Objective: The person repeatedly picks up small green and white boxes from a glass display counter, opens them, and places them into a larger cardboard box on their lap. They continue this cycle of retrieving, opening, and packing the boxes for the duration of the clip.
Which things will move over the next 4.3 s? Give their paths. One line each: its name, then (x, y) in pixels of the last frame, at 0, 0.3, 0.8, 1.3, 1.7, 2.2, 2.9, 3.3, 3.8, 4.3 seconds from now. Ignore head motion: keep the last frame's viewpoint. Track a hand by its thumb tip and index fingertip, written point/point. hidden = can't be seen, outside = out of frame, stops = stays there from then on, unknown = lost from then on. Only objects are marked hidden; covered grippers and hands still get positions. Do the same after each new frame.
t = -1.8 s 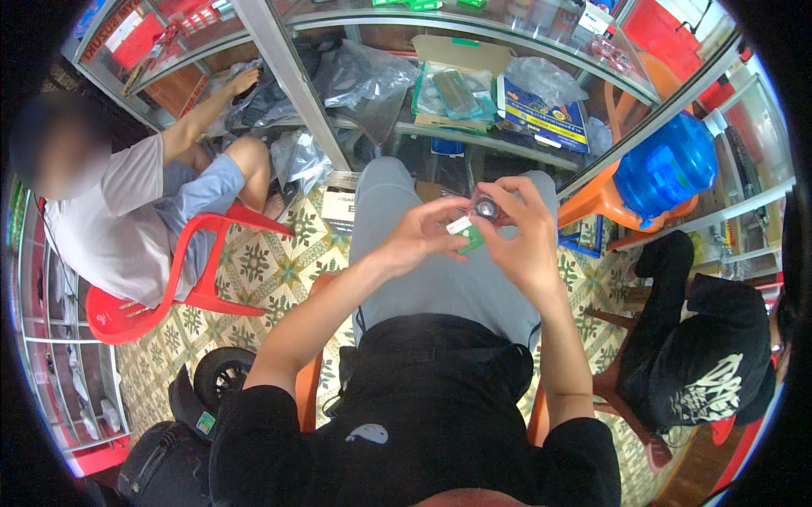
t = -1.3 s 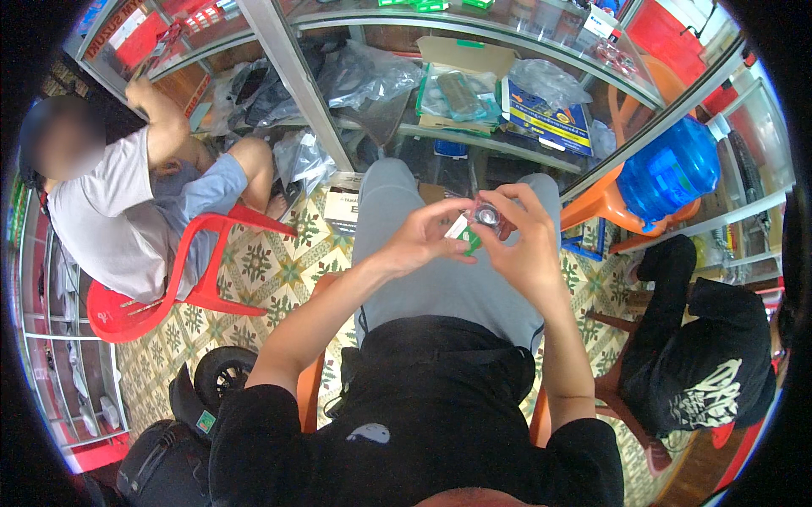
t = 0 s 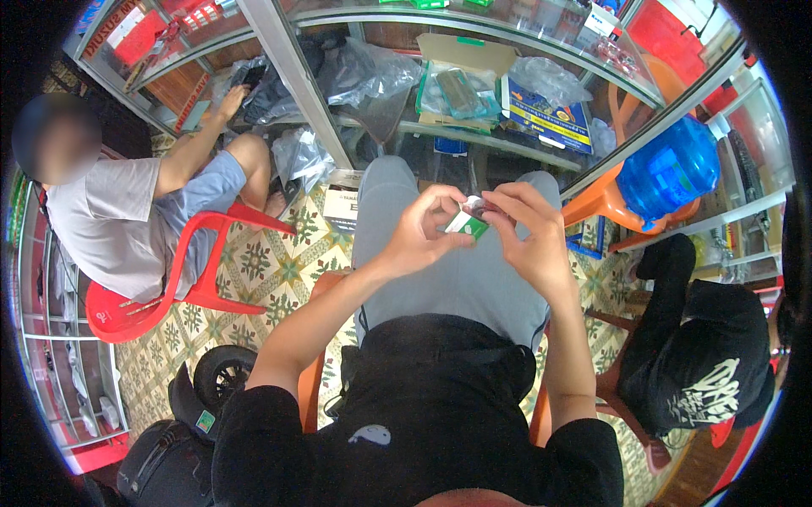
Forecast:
right hand: (494, 217)/(487, 195) (487, 221)/(478, 204) (485, 224)/(481, 209) (485, 229)/(479, 217) (489, 223)/(488, 212) (489, 218)/(491, 204) (488, 214)/(487, 203) (481, 223)/(477, 209) (501, 203)/(500, 194) (485, 218)/(481, 209)

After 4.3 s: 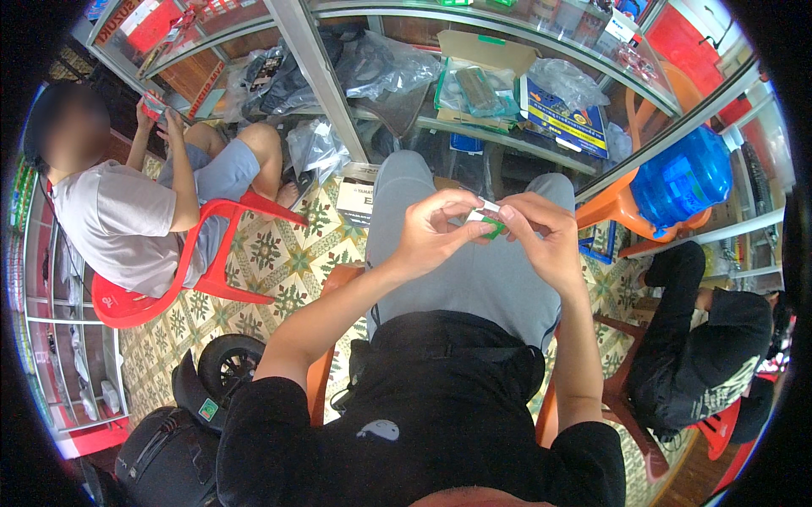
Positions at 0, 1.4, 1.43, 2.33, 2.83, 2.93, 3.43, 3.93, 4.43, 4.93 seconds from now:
small green and white box: (486, 222) (493, 221) (494, 221) (485, 216) (477, 212) (479, 211) (467, 201) (453, 157) (457, 28) outside
left hand: (483, 228)/(483, 204) (492, 238)/(497, 198) (492, 240)/(497, 197) (474, 242)/(480, 196) (469, 234)/(472, 195) (470, 235)/(473, 193) (464, 219)/(464, 183) (451, 162)/(453, 129) (466, 18)/(461, 8) outside
right hand: (503, 217)/(498, 207) (507, 212)/(501, 202) (507, 211)/(502, 201) (491, 243)/(493, 200) (491, 242)/(489, 203) (493, 241)/(491, 203) (492, 227)/(490, 193) (510, 218)/(511, 209) (507, 217)/(509, 209) (504, 222)/(505, 216)

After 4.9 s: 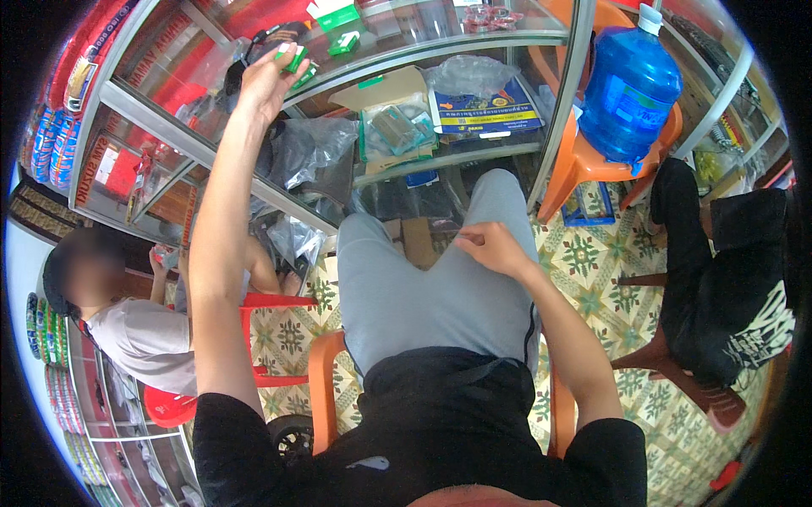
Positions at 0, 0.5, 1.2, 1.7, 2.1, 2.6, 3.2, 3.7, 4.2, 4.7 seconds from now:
small green and white box: (292, 58) (300, 34) (304, 41) (306, 46) (309, 47) (309, 47) (309, 47) hidden hidden hidden
small green and white box: (344, 43) (344, 43) (344, 43) (344, 43) (344, 43) (368, 45) (411, 261) (424, 277) (401, 266) (394, 272)
bearing in red and clear wrapper: hidden hidden hidden hidden hidden hidden hidden (541, 3) (440, 115) (386, 266)
left hand: (293, 44)/(297, 43) (306, 40)/(299, 30) (316, 42)/(317, 33) (302, 53)/(309, 42) (332, 29)/(329, 26) (370, 61)/(370, 34) (408, 286)/(404, 238) (435, 304)/(430, 256) (418, 288)/(399, 242) (414, 283)/(394, 254)
right hand: (459, 243)/(462, 235) (460, 249)/(462, 246) (464, 251)/(464, 247) (464, 249)/(465, 248) (463, 252)/(464, 250) (469, 244)/(470, 242) (513, 9)/(534, 15) outside/(554, 3) (444, 104)/(437, 94) (390, 275)/(386, 251)

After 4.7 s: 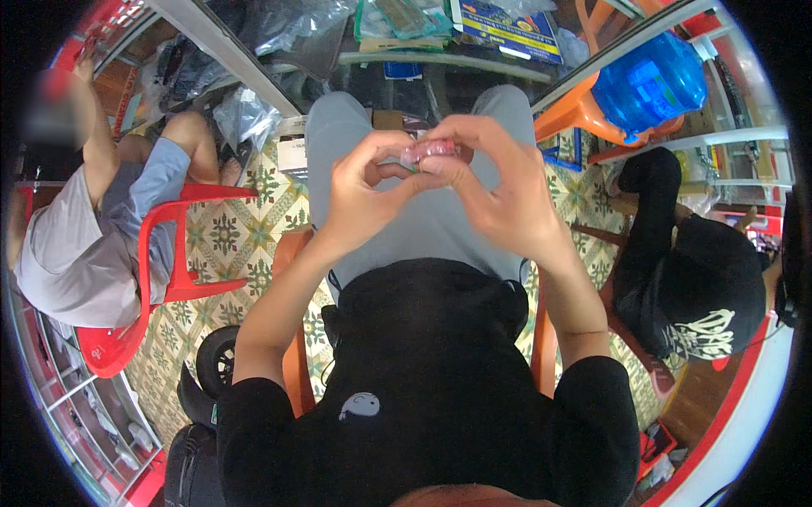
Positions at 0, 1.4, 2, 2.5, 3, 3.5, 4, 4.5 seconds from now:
small green and white box: (416, 162) (430, 164) (429, 153) (432, 162) (435, 163) (436, 176) (436, 181) (434, 188)
left hand: (432, 179)/(418, 140) (429, 179)/(420, 140) (423, 167)/(415, 133) (429, 173)/(426, 149) (426, 178)/(420, 140) (420, 167)/(426, 150) (422, 165)/(429, 151) (424, 186)/(429, 164)
right hand: (436, 164)/(439, 133) (457, 160)/(450, 143) (455, 152)/(455, 129) (462, 160)/(457, 148) (457, 158)/(448, 146) (457, 159)/(447, 150) (456, 160)/(445, 155) (448, 184)/(443, 168)

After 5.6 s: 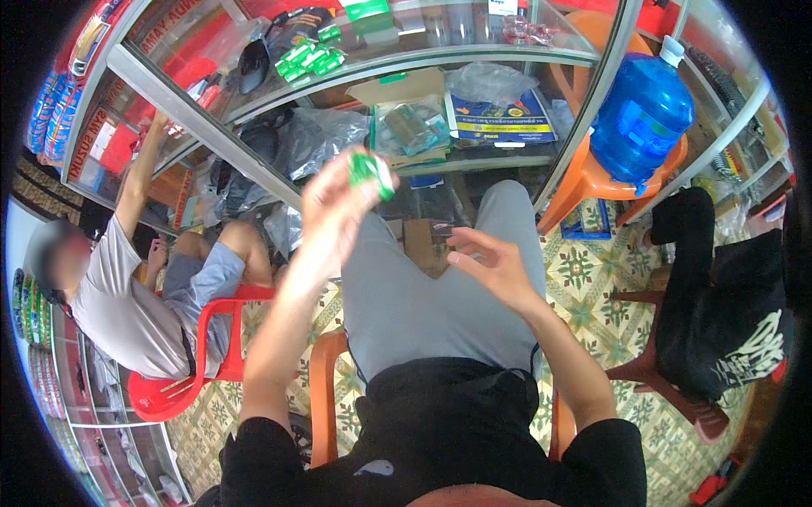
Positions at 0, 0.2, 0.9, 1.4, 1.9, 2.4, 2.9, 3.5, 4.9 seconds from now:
small green and white box: (372, 174) (316, 53) (320, 25) (327, 28) (327, 28) (327, 28) (327, 28) (327, 28) hidden
small green and white box: hidden hidden (289, 57) (299, 51) (333, 69) (445, 272) (450, 279) (452, 285) (438, 288)
bearing in red and clear wrapper: hidden hidden hidden hidden hidden hidden (539, 20) (399, 291) (431, 265)
left hand: (370, 183)/(367, 150) (317, 59)/(307, 42) (320, 37)/(320, 19) (299, 57)/(296, 40) (308, 66)/(334, 55) (420, 262)/(445, 253) (437, 283)/(436, 246) (443, 297)/(432, 263) (435, 295)/(418, 266)
right hand: (452, 260)/(451, 234) (461, 252)/(462, 239) (471, 257)/(471, 248) (473, 258)/(474, 254) (510, 192)/(512, 183) (508, 30)/(532, 28) (524, 15)/(541, 10) (414, 296)/(390, 279) (448, 264)/(426, 246)

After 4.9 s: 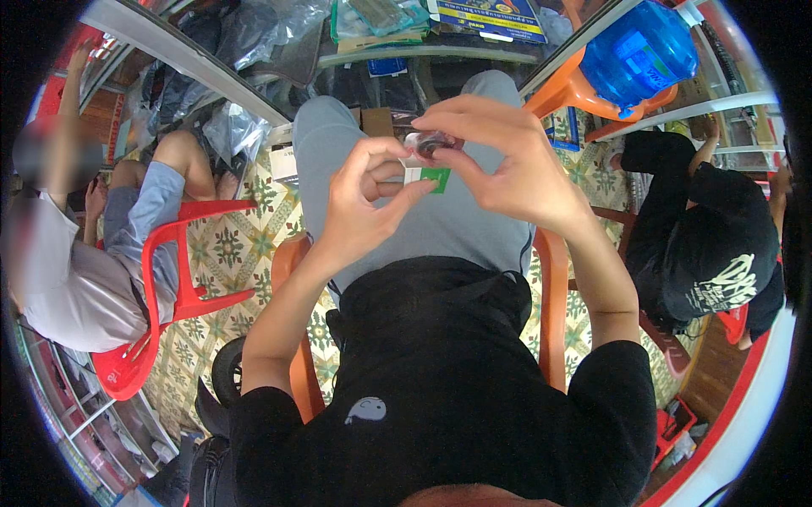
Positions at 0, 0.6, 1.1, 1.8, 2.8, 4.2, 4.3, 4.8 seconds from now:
small green and white box: (428, 177) (425, 175) (424, 170) (416, 166) (422, 169) (421, 199) (423, 200) (419, 181)
bearing in red and clear wrapper: (433, 146) (421, 152) (415, 154) hidden hidden hidden hidden hidden
left hand: (425, 185)/(406, 149) (422, 183)/(405, 143) (417, 179)/(395, 138) (410, 176)/(394, 144) (414, 178)/(422, 155) (404, 183)/(409, 172) (406, 186)/(410, 176) (405, 182)/(408, 154)
right hand: (452, 147)/(430, 122) (441, 162)/(430, 138) (443, 158)/(435, 149) (441, 168)/(432, 155) (451, 140)/(449, 124) (432, 189)/(424, 174) (433, 192)/(426, 175) (430, 205)/(422, 156)

